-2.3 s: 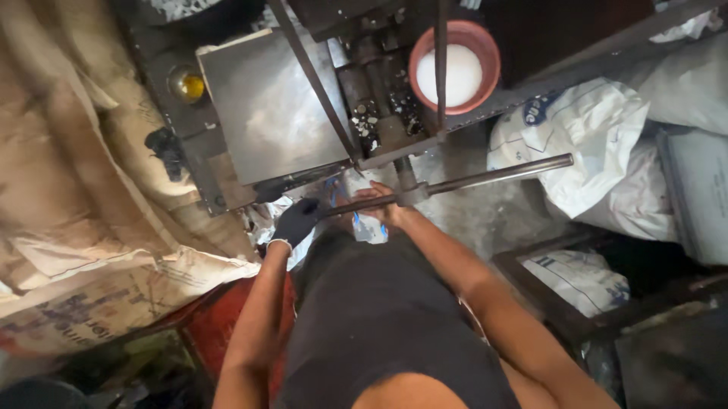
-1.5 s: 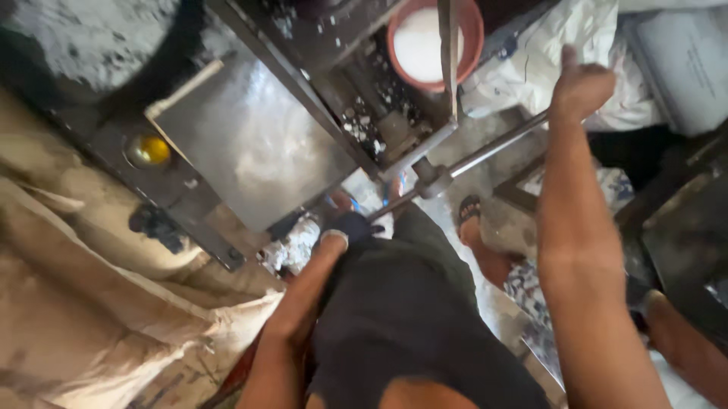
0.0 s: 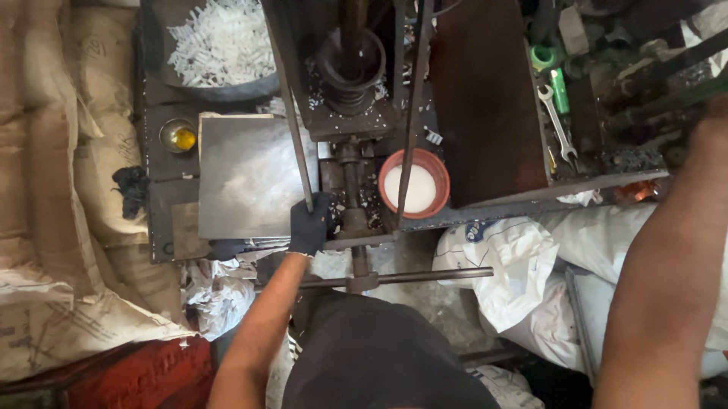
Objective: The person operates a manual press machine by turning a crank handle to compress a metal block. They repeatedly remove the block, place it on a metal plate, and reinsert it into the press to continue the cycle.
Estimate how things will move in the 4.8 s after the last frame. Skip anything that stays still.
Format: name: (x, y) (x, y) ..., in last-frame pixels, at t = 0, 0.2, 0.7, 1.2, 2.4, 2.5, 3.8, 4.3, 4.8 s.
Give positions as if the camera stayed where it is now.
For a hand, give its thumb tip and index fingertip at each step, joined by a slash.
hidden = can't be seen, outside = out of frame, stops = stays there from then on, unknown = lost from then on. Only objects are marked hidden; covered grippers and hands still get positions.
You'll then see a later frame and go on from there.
steel crank handle bar: (387, 278) (387, 278) (387, 278) (387, 278) (388, 267) (387, 269) (369, 268) (392, 280) (392, 280)
metal mold block: (345, 149) (345, 149) (345, 149) (345, 149) (345, 149) (345, 149) (345, 149) (345, 149) (320, 148)
left hand: (326, 193)/(332, 205) (327, 193)/(332, 204) (330, 194)/(336, 201) (330, 190)/(337, 194) (301, 276)/(291, 265) (303, 280)/(285, 250) (300, 239)/(302, 245) (267, 212)/(270, 214) (323, 156)/(313, 146)
right hand: (686, 80)/(682, 82) (690, 82)/(687, 85) (688, 85)/(684, 89) (691, 100)/(687, 104) unknown

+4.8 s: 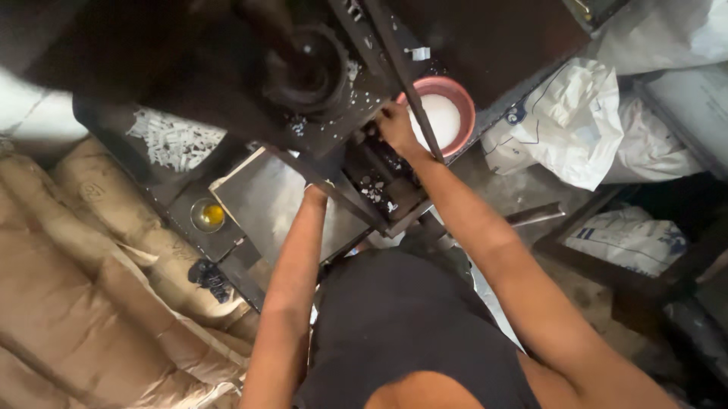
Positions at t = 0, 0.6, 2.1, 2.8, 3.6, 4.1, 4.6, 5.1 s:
metal mold block: (328, 137) (304, 160) (296, 202) (289, 204) (314, 219) (321, 212) (313, 220) (284, 231)
left hand: (343, 146)/(327, 142) (309, 185)/(281, 175) (319, 185)/(311, 176) (288, 181)/(289, 176) (294, 204)/(308, 199) (337, 228)/(310, 198) (312, 242)/(297, 205) (259, 216)/(257, 208)
right hand: (376, 110)/(372, 113) (389, 123)/(390, 118) (385, 183)/(385, 178) (392, 175)/(394, 171) (401, 175)/(404, 172) (397, 176)/(401, 174) (407, 186)/(408, 181) (297, 232)/(302, 229)

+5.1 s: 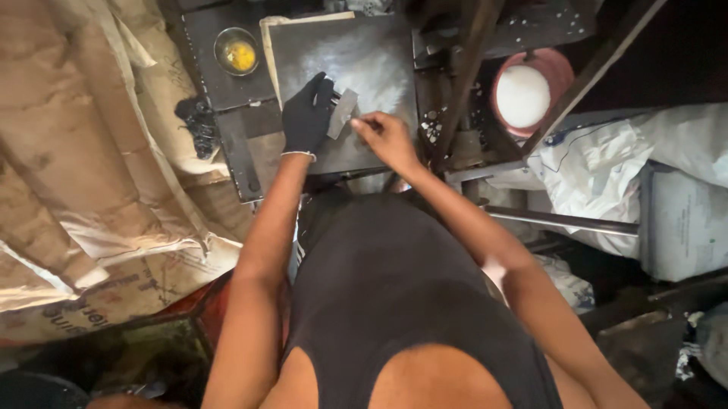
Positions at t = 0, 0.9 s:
metal mold block: (339, 114) (331, 99)
left hand: (328, 82)/(323, 73) (308, 124)/(297, 100)
right hand: (356, 122)/(357, 123) (379, 71)/(375, 75)

